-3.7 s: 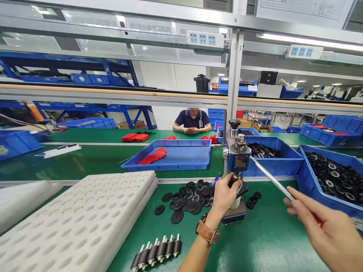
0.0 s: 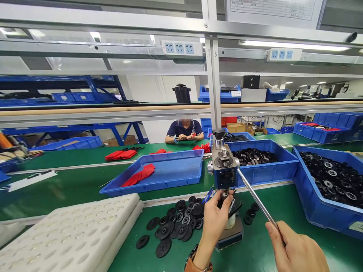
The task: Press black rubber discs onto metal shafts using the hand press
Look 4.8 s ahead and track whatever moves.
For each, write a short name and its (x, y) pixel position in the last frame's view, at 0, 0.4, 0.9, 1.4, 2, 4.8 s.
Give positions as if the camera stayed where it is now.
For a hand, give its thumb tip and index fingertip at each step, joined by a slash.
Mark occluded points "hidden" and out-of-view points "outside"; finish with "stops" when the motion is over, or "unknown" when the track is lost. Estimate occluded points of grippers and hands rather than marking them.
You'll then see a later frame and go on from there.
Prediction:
metal press lever with red knob: (258, 200) (258, 201) (275, 145) stops
roller shaft with black discs fitted: (225, 198) (224, 196) (214, 228) outside outside hidden
left hand: (232, 193)/(233, 191) (232, 193)/(232, 190) (209, 221)/(213, 225) (212, 268)/outside outside unknown
right hand: (269, 225)/(279, 245) (268, 223)/(275, 241) (304, 211)/(339, 179) outside/(229, 261) outside (226, 231)/(220, 232)

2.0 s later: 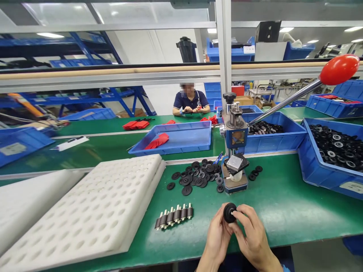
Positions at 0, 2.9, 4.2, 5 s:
right hand: (237, 222)/(232, 216) (233, 180)/(228, 181) (207, 181)/(207, 173) (211, 191)/(205, 182)

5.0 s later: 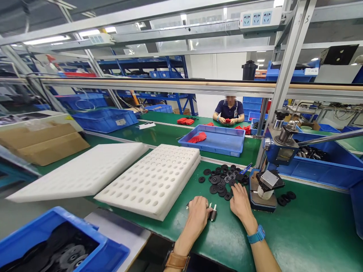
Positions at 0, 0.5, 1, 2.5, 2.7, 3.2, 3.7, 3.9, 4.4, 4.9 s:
black roller with pale metal shaft: hidden (195, 200) (197, 194) (248, 221) (255, 226) (259, 230) (254, 230) (254, 232) stops
flat black rubber disc: hidden (233, 183) (224, 190) (256, 215) (264, 220) (263, 228) (260, 229) (261, 231) stops
small black disc with metal ring: hidden hidden hidden (293, 193) (293, 193) (293, 193) (290, 192) (296, 199) (284, 238) (282, 239)
left hand: (207, 207)/(208, 210) (201, 194)/(198, 200) (203, 189)/(201, 191) (252, 220)/(246, 220) (260, 225)/(254, 226) (265, 236)/(262, 232) (263, 234)/(261, 229) (263, 236)/(260, 230) stops
right hand: (235, 198)/(231, 187) (232, 189)/(231, 185) (227, 189)/(222, 187) (259, 220)/(255, 209) (266, 231)/(262, 217) (267, 244)/(261, 229) (288, 191)/(290, 187) (291, 197)/(294, 193) (282, 247)/(282, 228) (283, 242)/(280, 238)

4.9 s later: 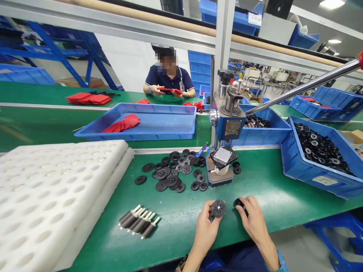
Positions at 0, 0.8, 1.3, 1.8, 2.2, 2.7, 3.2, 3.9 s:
black roller with pale metal shaft: (214, 213) (215, 214) (215, 216) (215, 217) (215, 217) (221, 220) (228, 228) (224, 231)
flat black rubber disc: (218, 209) (219, 209) (217, 211) (218, 212) (218, 213) (225, 216) (232, 225) (226, 228)
small black disc with metal ring: (239, 204) (238, 208) (221, 211) (221, 211) (221, 213) (228, 215) (236, 225) (230, 230)
left hand: (223, 211)/(221, 205) (224, 212)/(222, 206) (219, 220)/(222, 209) (220, 221)/(223, 208) (218, 222)/(223, 208) (221, 220)/(227, 215) (223, 230)/(234, 230) (230, 231)/(230, 222)
right hand: (240, 205)/(238, 203) (236, 209)/(237, 205) (220, 218)/(220, 211) (224, 220)/(222, 211) (222, 220)/(220, 206) (229, 220)/(228, 211) (236, 232)/(235, 226) (229, 238)/(228, 226)

